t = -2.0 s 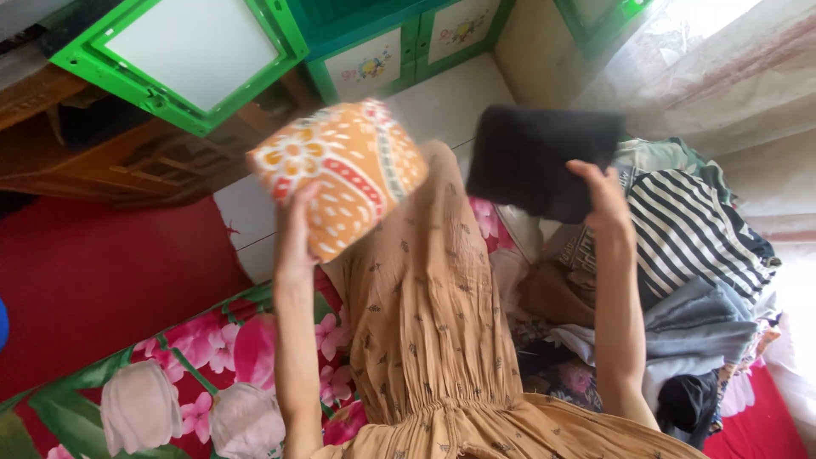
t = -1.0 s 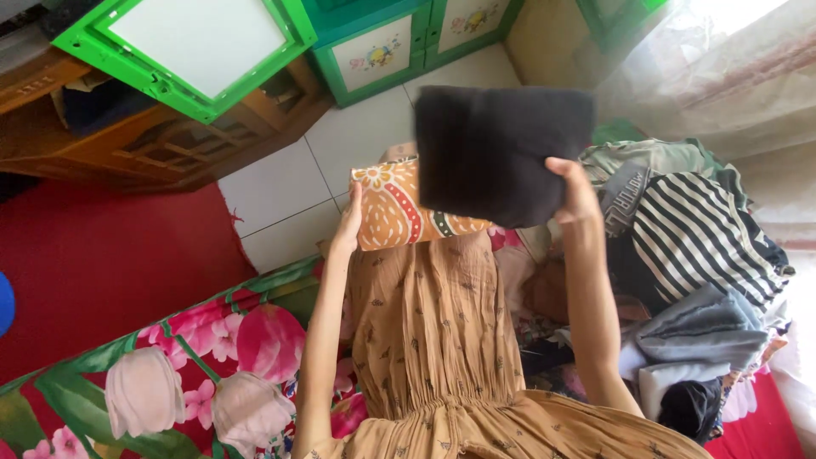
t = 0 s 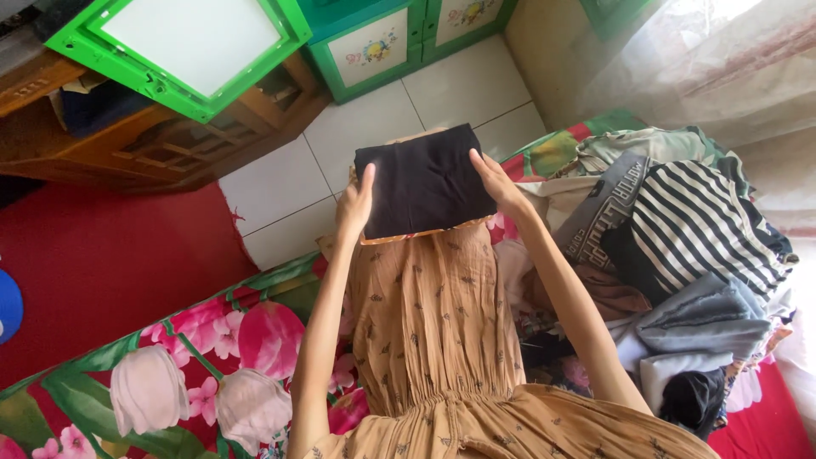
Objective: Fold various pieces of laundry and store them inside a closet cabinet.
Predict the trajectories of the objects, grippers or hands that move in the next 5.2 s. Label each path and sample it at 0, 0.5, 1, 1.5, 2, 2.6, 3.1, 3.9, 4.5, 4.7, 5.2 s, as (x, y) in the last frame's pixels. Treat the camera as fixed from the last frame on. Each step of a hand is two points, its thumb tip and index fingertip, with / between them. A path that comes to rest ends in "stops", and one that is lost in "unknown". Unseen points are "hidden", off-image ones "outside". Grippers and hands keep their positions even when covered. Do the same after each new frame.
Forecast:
black folded garment: (425, 181) (414, 179) (411, 166) (414, 180) (421, 183) (417, 182) (421, 181) (416, 170) (421, 165) stops
left hand: (368, 168)/(367, 197) (381, 167)/(355, 155) (357, 160)/(364, 159) (358, 160)/(354, 171) (370, 165)/(349, 167) (392, 153)/(372, 132) (375, 166)/(335, 168) (366, 140)/(348, 147) (366, 143)/(348, 154) (367, 143)/(350, 154) (351, 193)/(359, 189)
right hand: (474, 151)/(461, 153) (462, 153)/(459, 145) (464, 152)/(461, 136) (465, 144)/(467, 146) (466, 151)/(471, 163) (435, 153)/(444, 125) (454, 159)/(474, 145) (456, 150)/(468, 142) (459, 144)/(474, 140) (464, 145)/(474, 143) (496, 173)/(482, 182)

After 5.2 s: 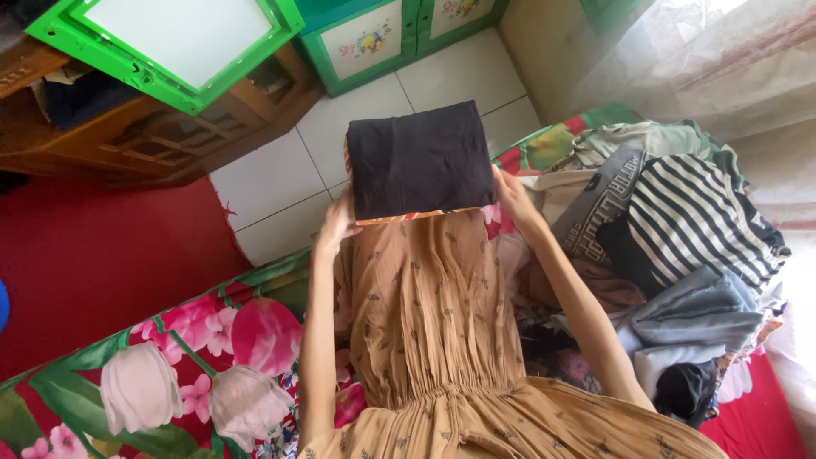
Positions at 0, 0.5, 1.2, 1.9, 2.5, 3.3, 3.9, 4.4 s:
orange floral patterned cloth: (411, 217) (411, 212) (433, 213) stops
black and white striped garment: (692, 223) (692, 223) (692, 223) (692, 223) (692, 223) (667, 240) (642, 243) (591, 177)
left hand: (347, 186)/(355, 182) (344, 183)/(349, 194) (372, 151)/(346, 149) (406, 150)/(400, 119) (480, 154)/(482, 140) (638, 252)/(618, 219) (602, 242)/(603, 239) (550, 190)/(553, 187)
right hand: (494, 167)/(480, 177) (492, 165)/(487, 166) (462, 137)/(473, 121) (433, 153)/(441, 116) (593, 192)/(618, 173) (703, 274)/(743, 274) (697, 274)/(726, 258) (664, 218)/(699, 207)

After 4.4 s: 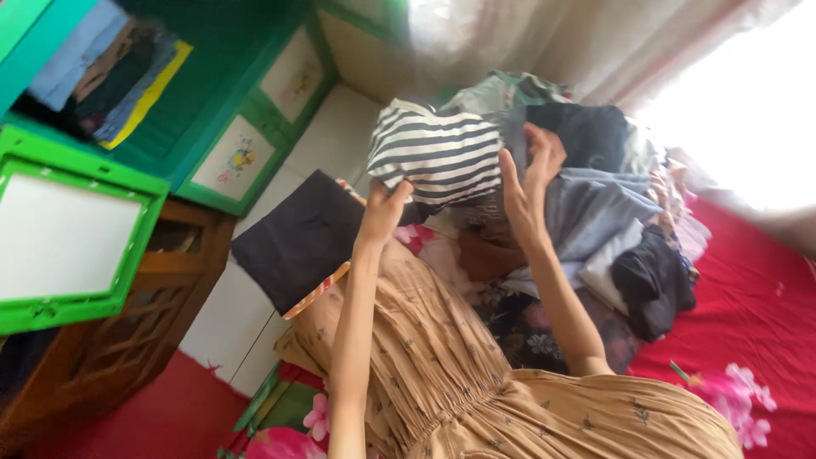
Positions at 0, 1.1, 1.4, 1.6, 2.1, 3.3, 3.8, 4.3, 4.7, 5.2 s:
black and white striped garment: (433, 156) (305, 225) (298, 242) (319, 236) (305, 241) (277, 263) (239, 302) (211, 318) stops
left hand: (409, 186)/(412, 182) (232, 265)/(252, 250) (220, 325)/(234, 299) (270, 327)/(278, 327) (350, 261)/(293, 240) (191, 313)/(204, 285) (108, 413)/(109, 381) outside/(49, 421) outside/(46, 424) (38, 455)/(39, 411)
right hand: (496, 157)/(517, 131) (355, 154)/(321, 158) (357, 160)/(322, 170) (374, 159)/(357, 181) (374, 190)/(365, 198) (377, 245)/(368, 192) (340, 258)/(328, 239) (336, 250)/(327, 224) (343, 242)/(335, 233) (310, 196)/(305, 181)

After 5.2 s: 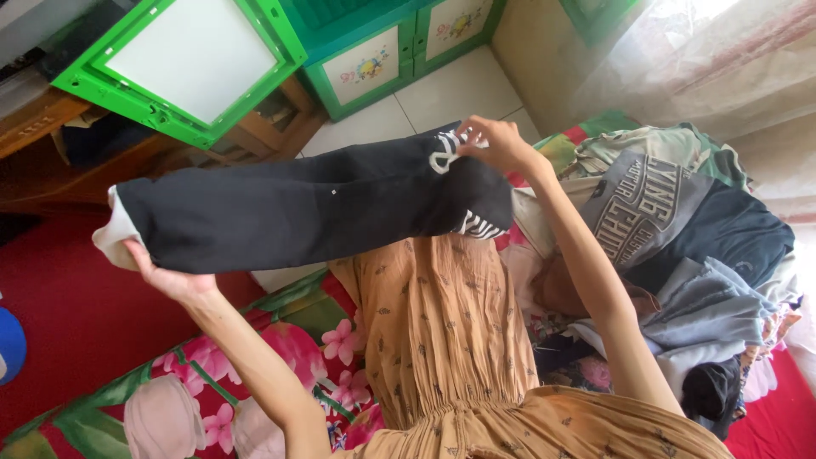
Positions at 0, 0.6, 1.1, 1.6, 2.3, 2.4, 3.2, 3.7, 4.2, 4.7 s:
black and white striped garment: (319, 204) (318, 200) (415, 189) (417, 182) (419, 184) (418, 184) (343, 131) (373, 139) (424, 200) (419, 178)
left hand: (122, 243)/(135, 205) (134, 221)/(144, 187) (434, 220)/(419, 177) (445, 203)/(442, 177) (478, 235)/(445, 185) (473, 234)/(444, 184) (308, 148)/(315, 135) (275, 132)/(306, 118) (370, 162)/(383, 161) (377, 159)/(381, 143)
right hand: (459, 150)/(461, 134) (483, 148)/(475, 135) (499, 190)/(472, 175) (507, 175)/(488, 179) (481, 181)/(480, 176) (482, 181)/(482, 173) (443, 160)/(456, 114) (449, 147)/(439, 130) (460, 151)/(447, 160) (468, 154)/(455, 140)

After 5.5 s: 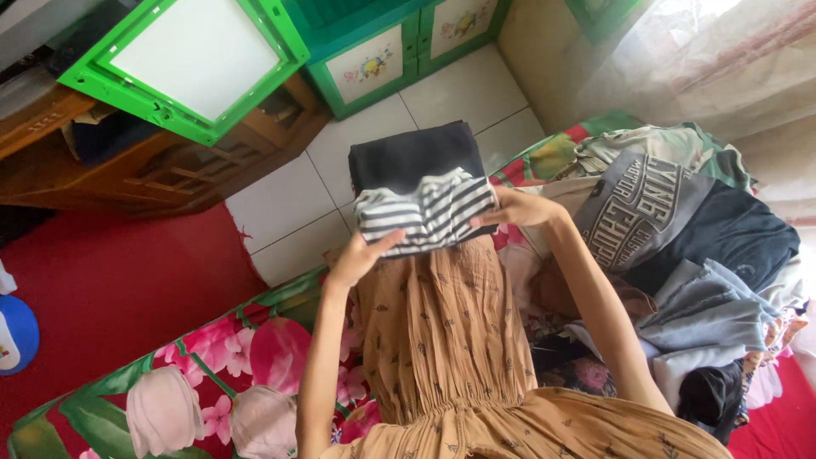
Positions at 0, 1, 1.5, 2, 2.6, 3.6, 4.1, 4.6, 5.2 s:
black and white striped garment: (426, 214) (413, 174) (417, 174) (415, 177) (417, 180) (409, 148) (414, 163) stops
left hand: (402, 232)/(408, 209) (377, 183)/(380, 192) (371, 184)/(379, 186) (354, 232)/(360, 233) (375, 233)/(368, 251) (363, 150)/(365, 155) (367, 157)/(360, 171) (376, 172)/(354, 183) (369, 173)/(342, 173)
right hand: (474, 222)/(458, 209) (456, 157)/(467, 155) (473, 158)/(469, 163) (484, 196)/(488, 193) (481, 205)/(485, 221) (454, 147)/(452, 147) (455, 154)/(462, 150) (451, 160)/(464, 160) (458, 159)/(470, 150)

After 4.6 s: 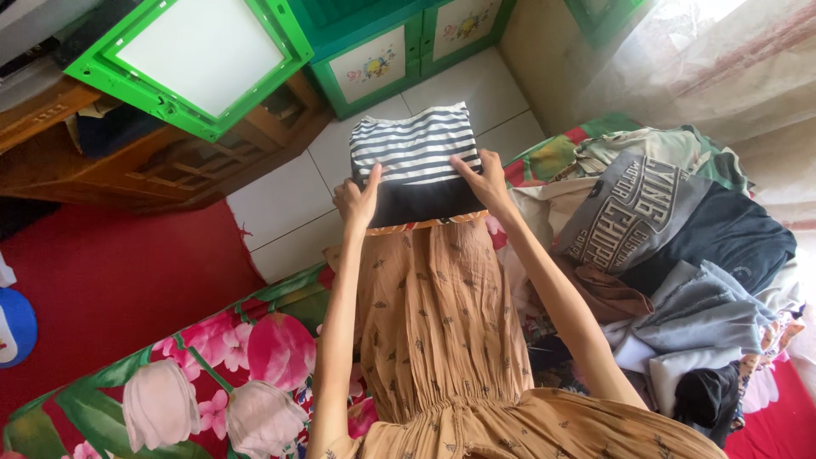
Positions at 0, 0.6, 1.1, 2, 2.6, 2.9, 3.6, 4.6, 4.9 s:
orange floral patterned cloth: (427, 224) (427, 224) (427, 224) (427, 224) (427, 224) (427, 224) (460, 213) stops
left hand: (378, 169)/(356, 180) (371, 170)/(345, 169) (380, 141)/(372, 135) (370, 133)/(366, 131) (362, 128)/(352, 131) (389, 149)/(369, 128) (361, 150)/(360, 150) (419, 226)/(409, 175) (400, 218)/(408, 179)
right hand: (454, 160)/(467, 160) (460, 158)/(473, 150) (443, 137)/(449, 122) (447, 132)/(456, 118) (450, 121)/(458, 112) (432, 142)/(429, 124) (461, 133)/(455, 142) (451, 203)/(439, 166) (465, 209)/(447, 166)

